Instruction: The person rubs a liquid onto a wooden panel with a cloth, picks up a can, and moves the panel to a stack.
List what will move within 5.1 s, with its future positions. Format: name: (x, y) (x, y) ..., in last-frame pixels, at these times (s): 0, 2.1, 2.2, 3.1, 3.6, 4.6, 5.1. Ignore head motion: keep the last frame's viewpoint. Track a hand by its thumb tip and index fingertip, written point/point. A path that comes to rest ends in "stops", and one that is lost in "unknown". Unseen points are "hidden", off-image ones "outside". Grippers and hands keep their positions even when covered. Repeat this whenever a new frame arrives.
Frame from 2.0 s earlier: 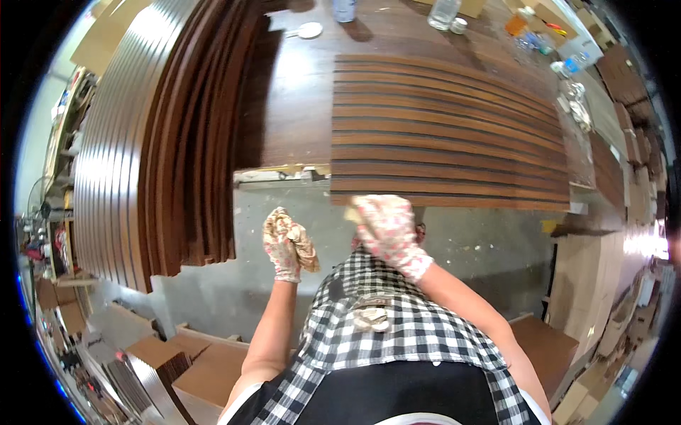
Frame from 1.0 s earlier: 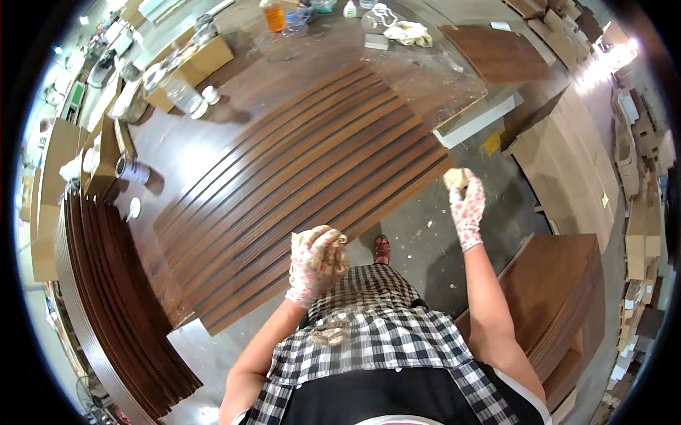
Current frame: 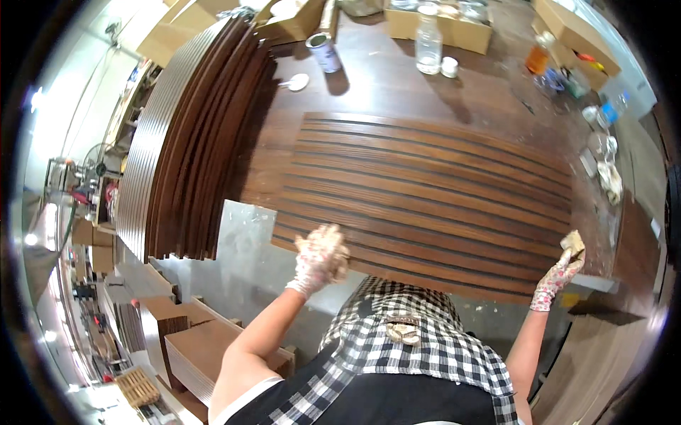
brown wooden panel with one grooved face: (428, 200) (444, 196) (444, 198) (436, 206) stops
stained beige cloth: (332, 255) (264, 151) (256, 160) (377, 195) (372, 209) stops
small yellowish sanding sponge: (572, 242) (618, 256) (614, 256) (548, 210) (500, 149) (331, 112) (344, 116)
left hand: (338, 258)/(337, 234) (249, 151)/(261, 151) (244, 160)/(255, 159) (397, 197)/(398, 183) (392, 212)/(391, 191) (389, 220)/(394, 196) (386, 219)/(392, 195)
right hand: (571, 248)/(581, 247) (619, 253)/(617, 241) (618, 256)/(616, 244) (554, 217)/(560, 207) (500, 155)/(502, 138) (338, 116)/(335, 100) (350, 119)/(348, 105)

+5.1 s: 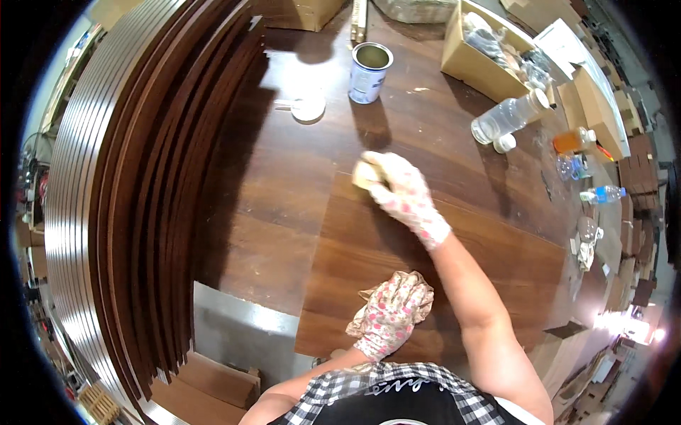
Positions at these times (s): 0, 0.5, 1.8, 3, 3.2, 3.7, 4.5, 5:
stained beige cloth: (396, 303) (397, 301) (487, 273) (493, 268) (495, 271) (496, 259) (497, 272) (495, 270)
small yellowish sanding sponge: (366, 174) (391, 180) (538, 224) (580, 255) (566, 304) (547, 348) (570, 295) (566, 295)
left hand: (410, 313)/(421, 289) (413, 310)/(423, 286) (490, 276)/(501, 254) (494, 266)/(501, 245) (496, 265)/(505, 246) (500, 253)/(506, 235) (501, 265)/(510, 246) (499, 262)/(507, 245)
right hand: (376, 181)/(374, 158) (400, 190)/(401, 166) (542, 229)/(544, 214) (580, 260)/(584, 249) (567, 311)/(570, 300) (547, 350)/(550, 340) (571, 296)/(573, 288) (566, 300)/(569, 290)

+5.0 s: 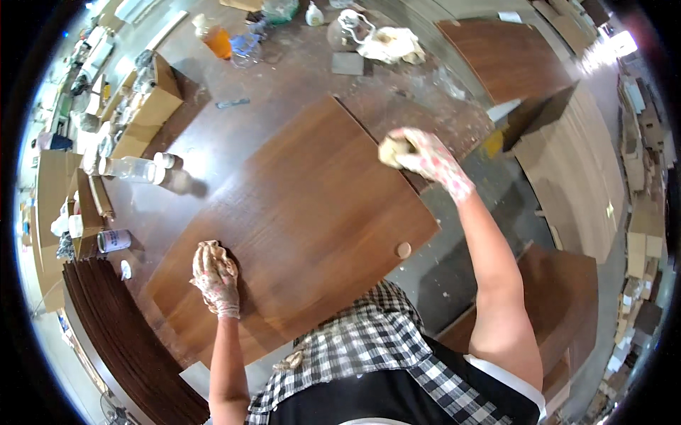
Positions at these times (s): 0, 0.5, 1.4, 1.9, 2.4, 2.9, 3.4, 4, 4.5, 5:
stained beige cloth: (216, 271) (218, 240) (231, 260) (253, 333) (244, 357) (245, 351) (257, 353) (252, 348) (235, 341) (239, 334)
small yellowish sanding sponge: (392, 152) (427, 200) (411, 174) (285, 278) (195, 339) (209, 334) (179, 281) (198, 325) (197, 337) (213, 327)
left hand: (217, 260)/(207, 246) (220, 228)/(210, 212) (231, 252)/(231, 244) (252, 329)/(252, 321) (243, 355)/(242, 348) (243, 348)/(243, 341) (256, 354)/(254, 347) (254, 347)/(246, 341) (229, 337)/(230, 331) (232, 329)/(235, 323)
right hand: (395, 159)/(394, 139) (427, 208)/(435, 195) (403, 177)/(415, 170) (295, 280)/(296, 267) (212, 335)/(206, 332) (223, 332)/(207, 321) (185, 278)/(181, 275) (209, 319)/(200, 314) (217, 332)/(203, 324) (234, 322)/(223, 311)

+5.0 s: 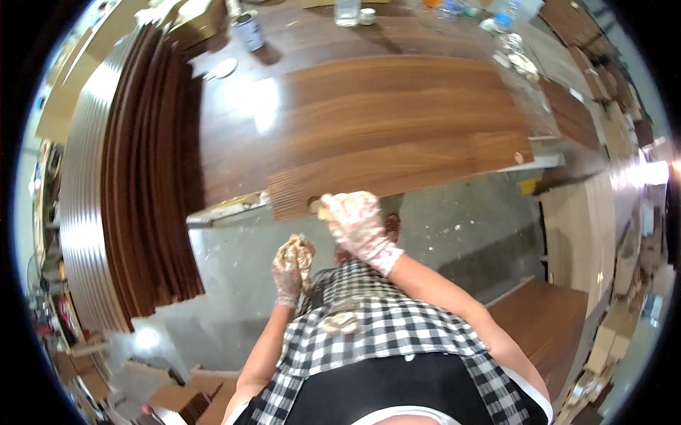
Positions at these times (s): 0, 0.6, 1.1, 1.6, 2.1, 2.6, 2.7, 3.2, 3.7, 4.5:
stained beige cloth: (298, 258) (326, 251) (321, 217) (336, 248) (406, 270) (284, 309) (255, 324) (219, 243) (195, 197) (427, 84)
small yellowish sanding sponge: (325, 210) (459, 180) (493, 131) (481, 82) (527, 56) stops
left hand: (292, 248)/(296, 242) (325, 241)/(330, 230) (322, 211)/(318, 190) (344, 239)/(339, 217) (425, 256)/(418, 235) (284, 309)/(264, 300) (259, 319)/(239, 312) (232, 221)/(203, 213) (213, 184)/(193, 159) (439, 84)/(437, 61)
right hand: (340, 220)/(335, 197) (467, 187)/(478, 170) (508, 134)/(519, 125) (498, 85)/(505, 72) (440, 181)/(439, 156) (477, 148)/(472, 128) (471, 150)/(465, 131) (480, 157)/(474, 135) (481, 159)/(474, 129) (468, 148)/(468, 119)

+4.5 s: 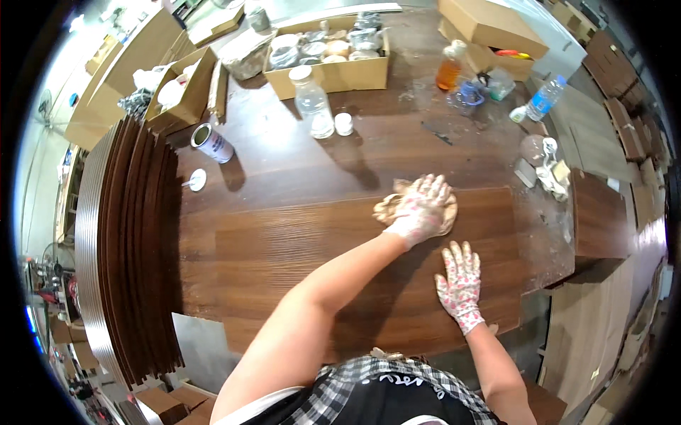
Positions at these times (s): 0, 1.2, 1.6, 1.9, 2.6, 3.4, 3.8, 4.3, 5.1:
stained beige cloth: (419, 208) (499, 235) (504, 248) (510, 265) (510, 287) (237, 329) (235, 305) (299, 279) (363, 274)
left hand: (431, 210)/(437, 185) (514, 250)/(524, 225) (519, 257)/(527, 231) (516, 280)/(531, 257) (514, 311)/(536, 285) (247, 342)/(249, 327) (235, 311)/(228, 294) (287, 278)/(288, 263) (255, 153)/(224, 145)
right hand: (438, 277)/(446, 250) (524, 264)/(541, 248) (537, 268)/(550, 254) (543, 298)/(553, 286) (553, 315)/(555, 304) (497, 304)/(510, 292) (491, 288)/(502, 278) (350, 294)/(357, 270) (349, 276)/(348, 258)

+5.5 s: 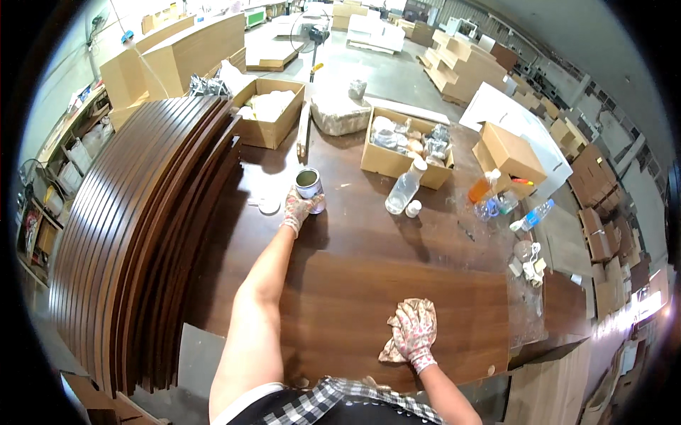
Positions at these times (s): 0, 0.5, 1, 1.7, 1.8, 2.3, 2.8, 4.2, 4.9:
open pale blue tin can: (310, 190) (388, 310) hidden hidden hidden (464, 418) (408, 395) hidden hidden
left hand: (323, 195)/(307, 183) (386, 326)/(380, 268) outside outside outside outside/(450, 341) (397, 396)/(397, 345) outside outside

